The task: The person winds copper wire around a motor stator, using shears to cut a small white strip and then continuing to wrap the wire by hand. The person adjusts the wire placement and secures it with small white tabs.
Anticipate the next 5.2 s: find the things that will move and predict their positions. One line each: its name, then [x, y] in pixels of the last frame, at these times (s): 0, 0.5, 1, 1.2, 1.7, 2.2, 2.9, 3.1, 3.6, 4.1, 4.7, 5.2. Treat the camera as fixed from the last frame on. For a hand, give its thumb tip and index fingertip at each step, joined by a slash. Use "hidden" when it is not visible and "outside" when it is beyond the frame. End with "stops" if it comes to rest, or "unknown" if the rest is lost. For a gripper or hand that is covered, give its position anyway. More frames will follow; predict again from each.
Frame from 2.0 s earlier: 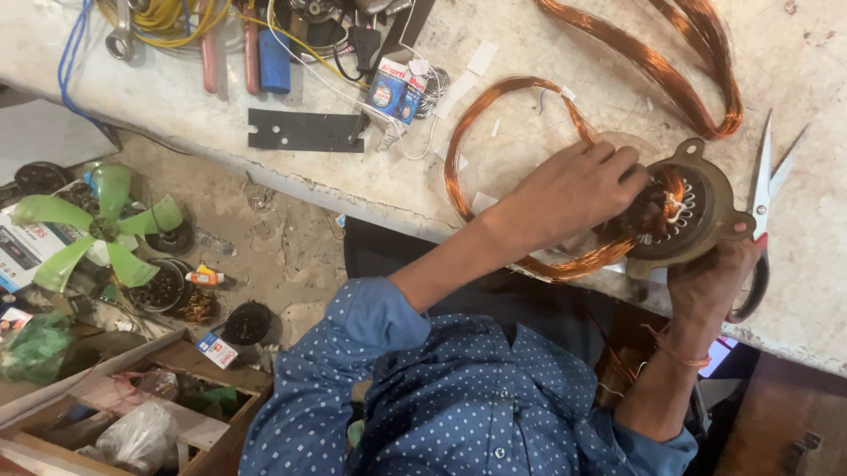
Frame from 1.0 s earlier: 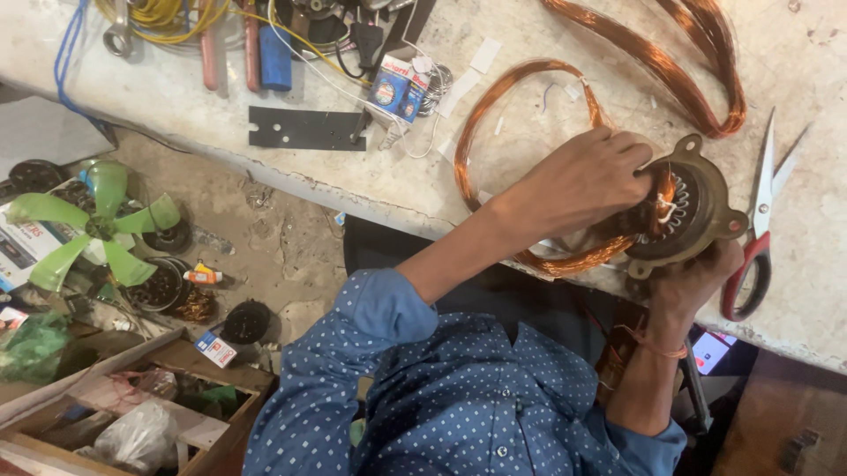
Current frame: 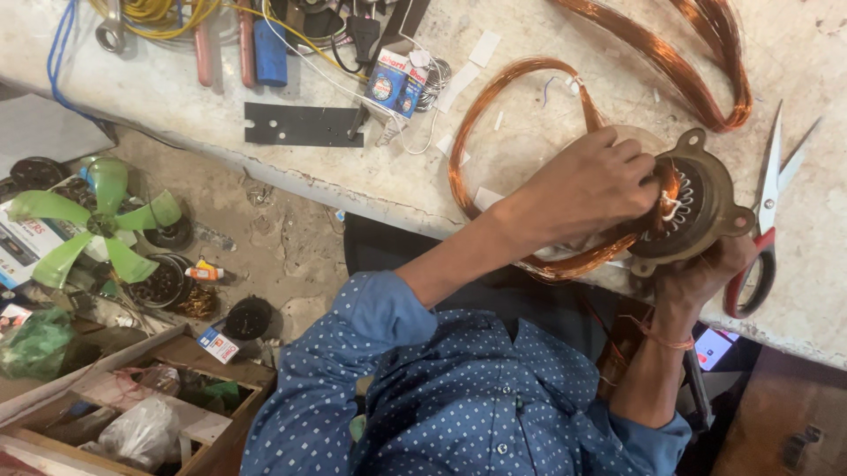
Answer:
left hand: [633, 185]/[626, 180] [627, 185]/[639, 172] [626, 185]/[632, 177] [634, 190]/[624, 187] [618, 189]/[630, 180] [599, 203]/[636, 173] [614, 189]/[632, 174] [618, 190]/[632, 179] [595, 192]/[627, 171] [615, 191]/[625, 184] [605, 188]/[635, 173] [605, 179]/[607, 175]
right hand: [683, 208]/[688, 217] [686, 211]/[684, 221] [679, 213]/[687, 221] [667, 220]/[678, 223] [674, 220]/[675, 228] [667, 213]/[676, 224] [674, 212]/[677, 216] [671, 213]/[678, 213] [674, 214]/[680, 209] [667, 210]/[685, 205] [667, 209]/[683, 200] [666, 207]/[677, 198]

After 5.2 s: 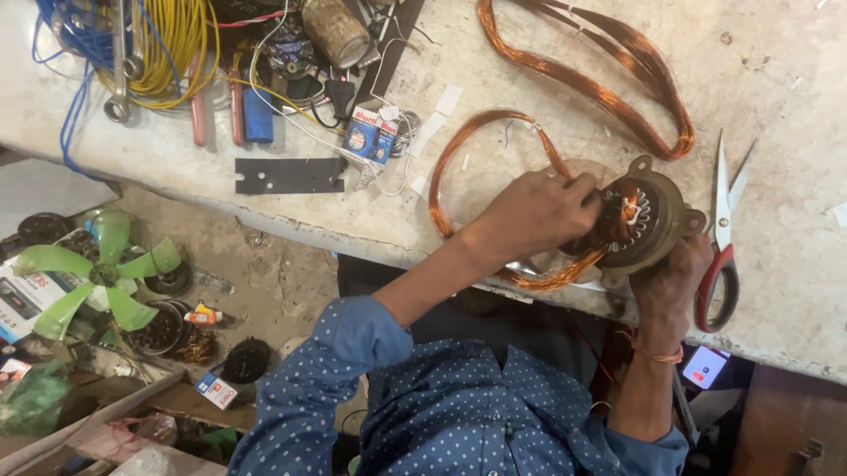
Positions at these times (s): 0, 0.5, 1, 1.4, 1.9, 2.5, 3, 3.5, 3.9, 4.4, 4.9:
small white paper strip: [430, 127] [430, 127] [430, 127] [430, 127] [430, 127] [430, 127] [430, 127] [433, 123] [436, 119] [438, 115] [470, 111]
left hand: [572, 207]/[573, 204] [583, 205]/[578, 202] [580, 200]/[601, 181] [581, 181]/[591, 171] [566, 192]/[597, 171] [565, 219]/[560, 217] [574, 217]/[576, 211] [451, 128]/[449, 104] [429, 132]/[429, 125] [437, 124]/[442, 117] [472, 115]/[483, 96]
right hand: [634, 230]/[643, 221] [638, 235]/[651, 219] [651, 226]/[641, 225] [638, 228]/[643, 222] [650, 231]/[645, 225] [632, 234]/[636, 227] [635, 229]/[642, 224] [636, 235]/[637, 229] [637, 231]/[647, 224] [634, 233]/[649, 214] [631, 235]/[646, 223]

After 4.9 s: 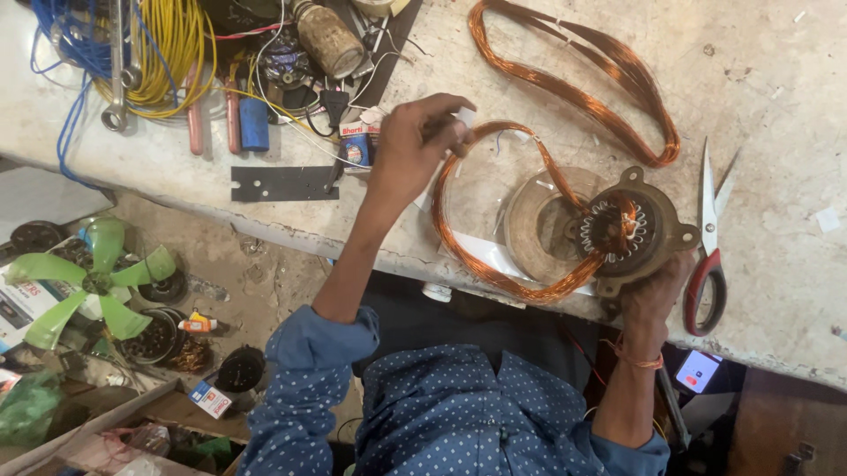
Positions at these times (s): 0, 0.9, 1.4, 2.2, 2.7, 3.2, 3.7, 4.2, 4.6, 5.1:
small white paper strip: [462, 120] [587, 216] [587, 218] hidden hidden hidden hidden hidden hidden hidden
left hand: [464, 124]/[475, 106] [577, 210]/[593, 191] [557, 220]/[588, 193] [577, 212]/[576, 209] [576, 221]/[577, 217] [571, 209]/[567, 211] [574, 212]/[571, 212] [589, 197]/[583, 201] [591, 201]/[587, 200] [566, 219]/[584, 202]

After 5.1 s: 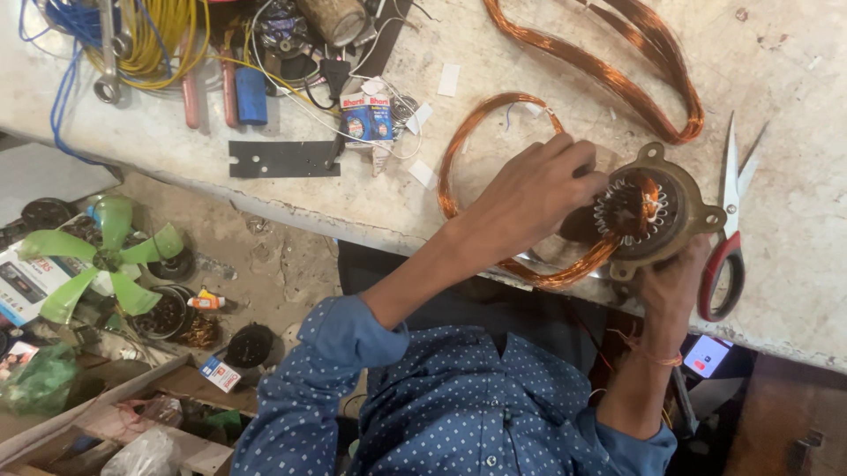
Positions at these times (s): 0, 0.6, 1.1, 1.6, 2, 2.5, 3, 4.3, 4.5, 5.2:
motor stator in round metal housing: [650, 210] [645, 211] [629, 215] [629, 209] [613, 209] [606, 213] [628, 193] [626, 212] stops
copper wire coil loop: [515, 188] [508, 179] [506, 154] [514, 134] [497, 134] [491, 129] [503, 110] [551, 85] [549, 88] [550, 92]
left hand: [577, 198]/[598, 181] [581, 271]/[597, 230] [568, 247]/[586, 215] [566, 225]/[579, 206] [567, 214]/[577, 203] [569, 223]/[585, 203] [582, 198]/[595, 188] [557, 191]/[578, 177] [545, 197]/[570, 185] [576, 214]/[595, 179]
right hand: [628, 235]/[652, 217] [632, 230]/[655, 215] [618, 225]/[640, 206] [626, 227]/[642, 196] [614, 220]/[625, 192] [599, 209]/[614, 193] [610, 193]/[634, 166] [651, 203]/[642, 191] [642, 202]/[639, 189] [646, 206]/[632, 197]

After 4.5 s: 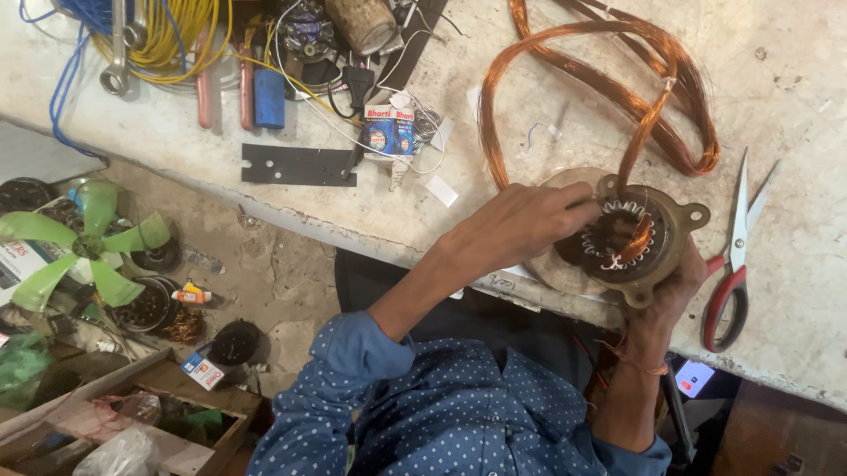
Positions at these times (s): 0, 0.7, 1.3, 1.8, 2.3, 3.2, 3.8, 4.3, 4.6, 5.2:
left hand: [558, 218]/[584, 209] [588, 238]/[609, 204] [575, 238]/[594, 217] [578, 240]/[589, 225] [563, 240]/[591, 228] [556, 240]/[587, 234] [559, 242]/[594, 233] [561, 236]/[602, 236] [559, 235]/[606, 235] [577, 238]/[589, 230]
right hand: [651, 229]/[648, 216] [655, 233]/[642, 223] [646, 236]/[640, 226] [652, 237]/[640, 228] [646, 239]/[641, 233] [651, 237]/[644, 226] [645, 240]/[639, 234] [649, 234]/[643, 228] [650, 239]/[641, 236] [635, 241]/[635, 231]

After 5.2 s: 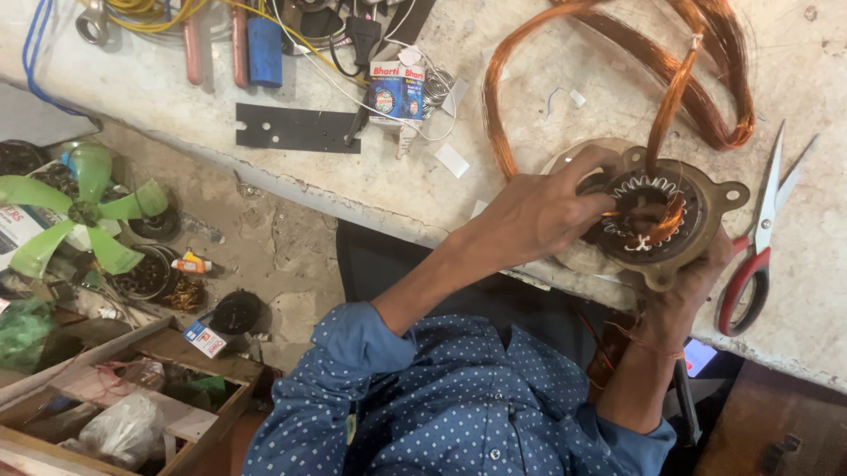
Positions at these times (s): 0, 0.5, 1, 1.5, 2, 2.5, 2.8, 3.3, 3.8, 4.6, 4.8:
motor stator in round metal housing: [660, 217] [660, 212] [616, 202] [554, 194] [526, 181] [527, 180] [529, 181] [547, 196] [597, 204] [614, 208] [615, 209]
copper wire coil loop: [584, 83] [583, 80] [536, 88] [520, 77] [509, 80] [513, 79] [515, 79] [507, 82] [511, 93] [521, 89] [521, 83]
left hand: [593, 214]/[606, 206] [589, 209]/[606, 195] [563, 211]/[594, 178] [513, 200]/[551, 172] [484, 195]/[521, 164] [482, 196]/[517, 165] [492, 192]/[523, 164] [507, 204]/[531, 179] [550, 209]/[566, 194] [563, 210]/[593, 184] [557, 213]/[591, 183]
right hand: [654, 219]/[655, 209] [646, 221]/[669, 190] [614, 230]/[620, 187] [596, 220]/[589, 183] [568, 217]/[567, 181] [565, 210]/[571, 171] [570, 215]/[572, 172] [580, 218]/[584, 187] [616, 225]/[617, 190] [613, 225]/[621, 197] [615, 224]/[621, 199]

